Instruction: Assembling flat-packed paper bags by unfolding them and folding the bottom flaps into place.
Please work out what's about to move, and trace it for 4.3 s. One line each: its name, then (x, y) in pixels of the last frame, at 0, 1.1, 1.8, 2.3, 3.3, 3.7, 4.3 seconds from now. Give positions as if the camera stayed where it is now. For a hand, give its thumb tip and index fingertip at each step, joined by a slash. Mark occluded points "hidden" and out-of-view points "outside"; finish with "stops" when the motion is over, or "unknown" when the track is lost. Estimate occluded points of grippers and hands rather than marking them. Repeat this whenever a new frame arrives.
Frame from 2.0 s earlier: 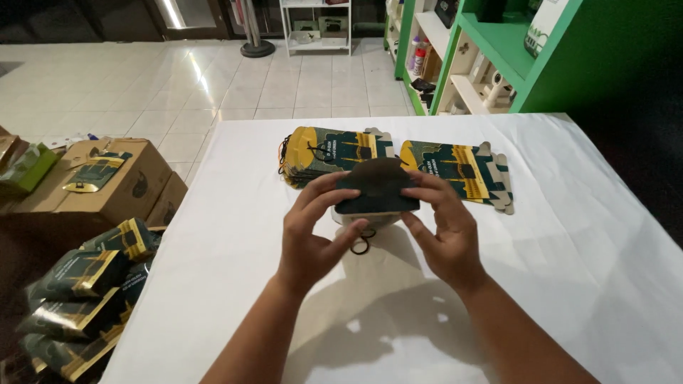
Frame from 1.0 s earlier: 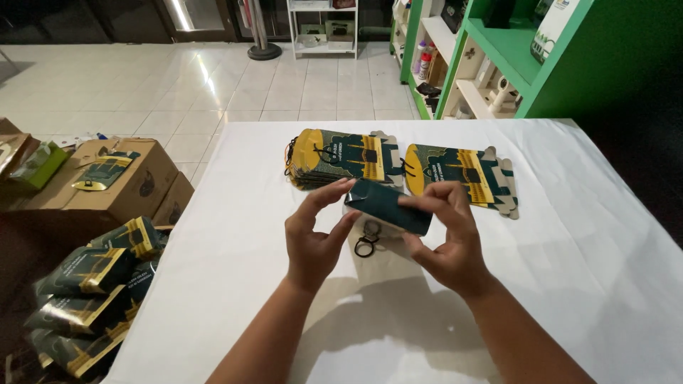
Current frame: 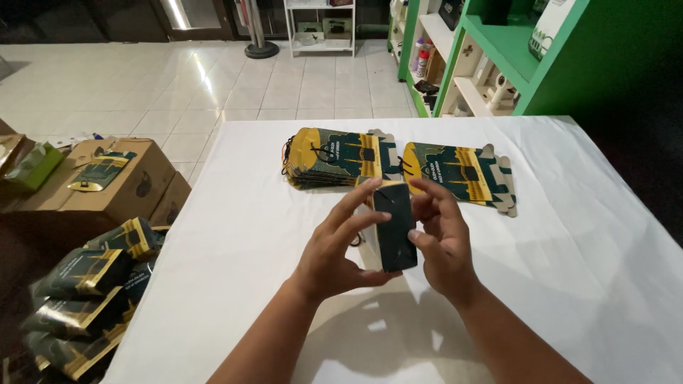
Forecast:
left hand: (402, 272)/(390, 219) (392, 271)/(383, 235) (391, 270)/(381, 234) (394, 274)/(387, 241) (391, 251)/(363, 200) (394, 251)/(366, 210) (384, 237)/(365, 199)
right hand: (412, 234)/(412, 188) (395, 240)/(393, 204) (394, 232)/(408, 208) (412, 217)/(416, 210) (390, 250)/(394, 206) (400, 248)/(399, 214) (400, 240)/(414, 201)

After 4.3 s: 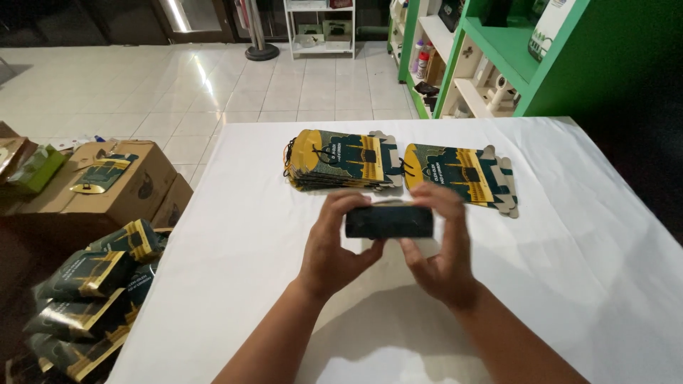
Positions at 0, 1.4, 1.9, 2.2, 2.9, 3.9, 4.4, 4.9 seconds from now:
green and yellow paper gift bag: (388, 223) (374, 226) (372, 230) (379, 230) (379, 229) (385, 236) (382, 237) (375, 228)
left hand: (386, 238)/(367, 199) (381, 247)/(351, 181) (402, 270)/(363, 185) (390, 267)/(362, 193) (391, 267)/(354, 191) (378, 238)/(374, 230) (371, 232)/(359, 224) (358, 208)/(341, 201)
right hand: (402, 240)/(416, 201) (375, 271)/(405, 181) (395, 244)/(388, 242) (436, 171)/(441, 170) (415, 234)/(419, 205) (400, 242)/(390, 225) (415, 233)/(410, 214) (409, 239)/(431, 194)

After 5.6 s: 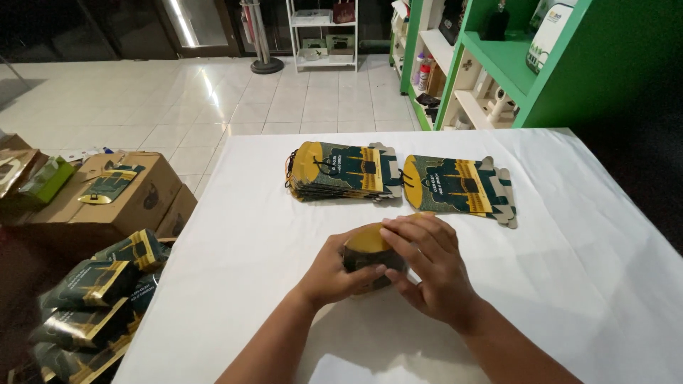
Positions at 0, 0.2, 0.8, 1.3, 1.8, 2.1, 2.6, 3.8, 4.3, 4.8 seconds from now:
green and yellow paper gift bag: (375, 256) (378, 254) (390, 251) (390, 249) (392, 252) (388, 251) (387, 251) (394, 255) (386, 258) (385, 259)
left hand: (383, 267)/(390, 227) (382, 256)/(376, 225) (388, 258)/(379, 225) (371, 237)/(379, 234) (391, 245)/(377, 240) (374, 237)/(375, 244) (354, 231)/(376, 238) (401, 268)/(385, 251) (402, 270)/(389, 247) (405, 276)/(392, 251)
right hand: (388, 268)/(385, 234) (381, 271)/(381, 232) (427, 237)/(412, 227) (440, 243)/(403, 226) (400, 245)/(401, 235) (423, 235)/(398, 234) (416, 235)/(396, 235) (408, 251)/(410, 230) (394, 259)/(402, 253) (397, 259)/(404, 250)

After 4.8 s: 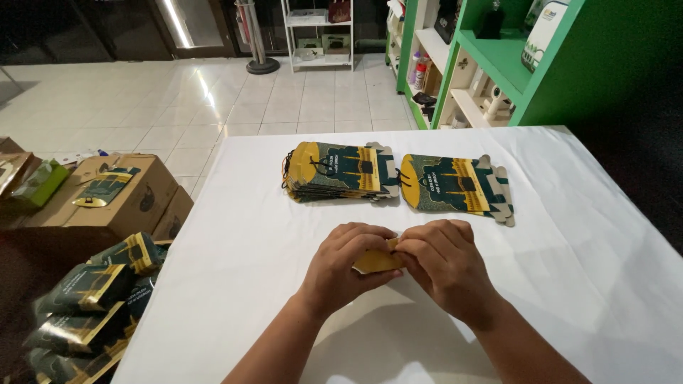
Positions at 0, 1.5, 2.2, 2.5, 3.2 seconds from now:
green and yellow paper gift bag: (382, 258) (383, 239) (382, 238) (389, 226) (382, 231)
left hand: (403, 275)/(389, 250) (373, 241)/(338, 195) (366, 235)/(362, 206) (367, 228)/(335, 204) (370, 238)/(375, 218)
right hand: (394, 258)/(401, 249) (393, 271)/(409, 195) (392, 251)/(391, 232) (400, 243)/(404, 219) (405, 229)/(397, 218)

